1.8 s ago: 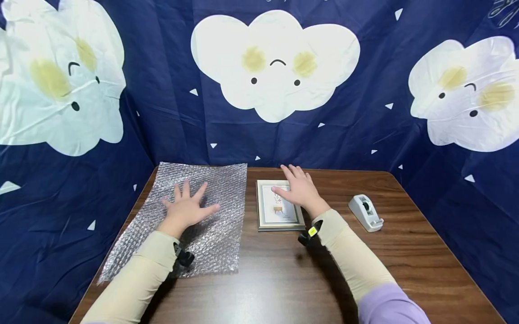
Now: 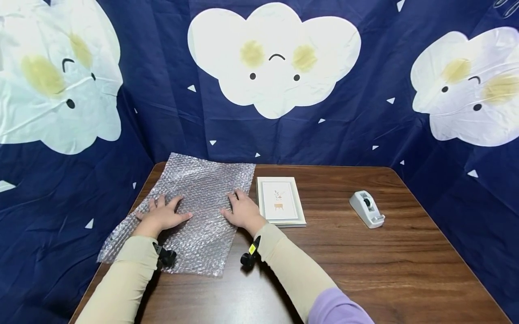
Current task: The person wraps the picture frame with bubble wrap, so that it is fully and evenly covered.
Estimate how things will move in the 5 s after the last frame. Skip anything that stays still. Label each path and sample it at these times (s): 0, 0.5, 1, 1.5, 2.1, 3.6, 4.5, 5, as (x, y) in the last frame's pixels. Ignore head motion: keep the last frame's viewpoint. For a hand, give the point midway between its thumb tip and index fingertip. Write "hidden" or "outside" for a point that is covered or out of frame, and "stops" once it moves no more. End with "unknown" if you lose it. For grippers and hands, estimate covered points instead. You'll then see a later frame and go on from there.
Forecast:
white picture frame: (280, 201) (280, 201) (280, 201) (280, 201) (280, 201) (279, 201) (297, 199) (290, 190)
left hand: (178, 205) (181, 200) (182, 198) (184, 195) (186, 192) (258, 214) (276, 211) (269, 202)
right hand: (217, 202) (219, 203) (219, 205) (218, 209) (215, 215) (285, 210) (303, 210) (296, 201)

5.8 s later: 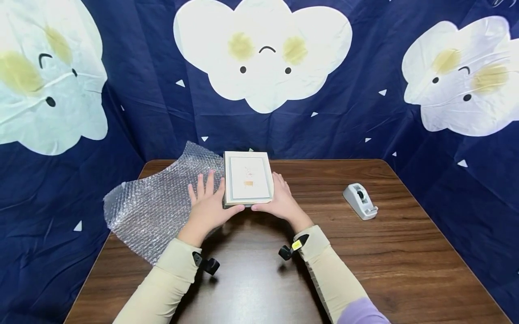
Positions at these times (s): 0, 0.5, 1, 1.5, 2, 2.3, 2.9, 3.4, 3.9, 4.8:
clear bubble wrap sheet: (179, 205) (179, 205) (179, 205) (179, 205) (179, 205) (182, 205) (198, 205) (224, 205) (244, 208) (249, 208)
white picture frame: (249, 178) (226, 180) (205, 183) (196, 190) (191, 194) (190, 197) (206, 197) (232, 199) (252, 200) (257, 201)
left hand: (225, 192) (200, 193) (178, 198) unknown
right hand: (254, 190) (228, 192) (209, 196) (202, 202) (198, 204) (197, 206) (212, 207) (238, 208) (258, 211) (268, 180)

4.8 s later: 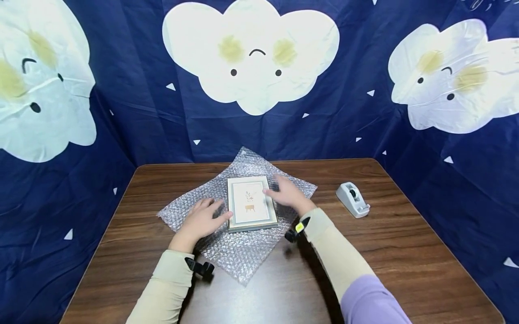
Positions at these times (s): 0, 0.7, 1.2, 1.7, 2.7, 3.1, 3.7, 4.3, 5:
right hand: (262, 182) (259, 160) (257, 160) (256, 166) (262, 208) (258, 233) (257, 227) (256, 217) (257, 217)

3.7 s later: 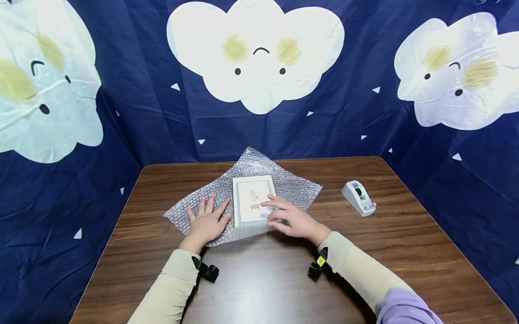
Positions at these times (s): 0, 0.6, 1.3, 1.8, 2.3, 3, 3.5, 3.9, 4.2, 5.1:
left hand: (221, 207) (215, 202) (241, 211) (250, 225) (251, 226) unknown
right hand: (262, 226) (261, 215) (263, 216) (263, 216) (263, 212) (265, 165) (263, 160) (253, 158) (250, 161) (256, 179)

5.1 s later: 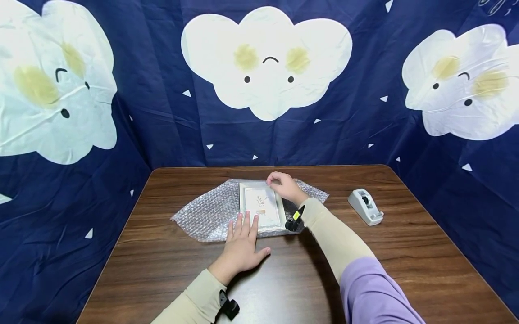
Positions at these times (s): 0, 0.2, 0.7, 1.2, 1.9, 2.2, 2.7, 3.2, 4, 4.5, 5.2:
left hand: (256, 232) (256, 233) (256, 232) (254, 221) (260, 216) (260, 216) unknown
right hand: (262, 185) (263, 189) (263, 197) (262, 199) (265, 199) (281, 190) (319, 189) (318, 195) (313, 181) (305, 178) (291, 173)

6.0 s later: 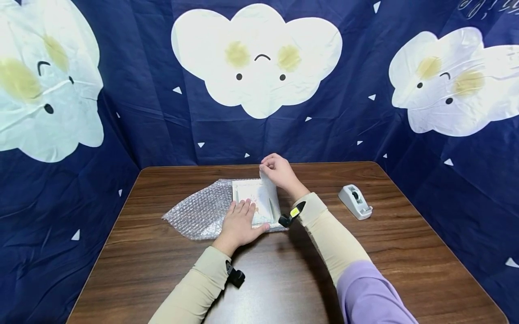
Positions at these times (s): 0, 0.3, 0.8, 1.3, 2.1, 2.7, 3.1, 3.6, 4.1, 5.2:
left hand: (254, 214) (254, 214) (254, 216) (253, 217) (253, 217) (253, 217) (253, 216) (254, 216) (252, 210) (167, 208)
right hand: (255, 169) (248, 172) (238, 180) (237, 185) (241, 183) (251, 196) (249, 200) stops

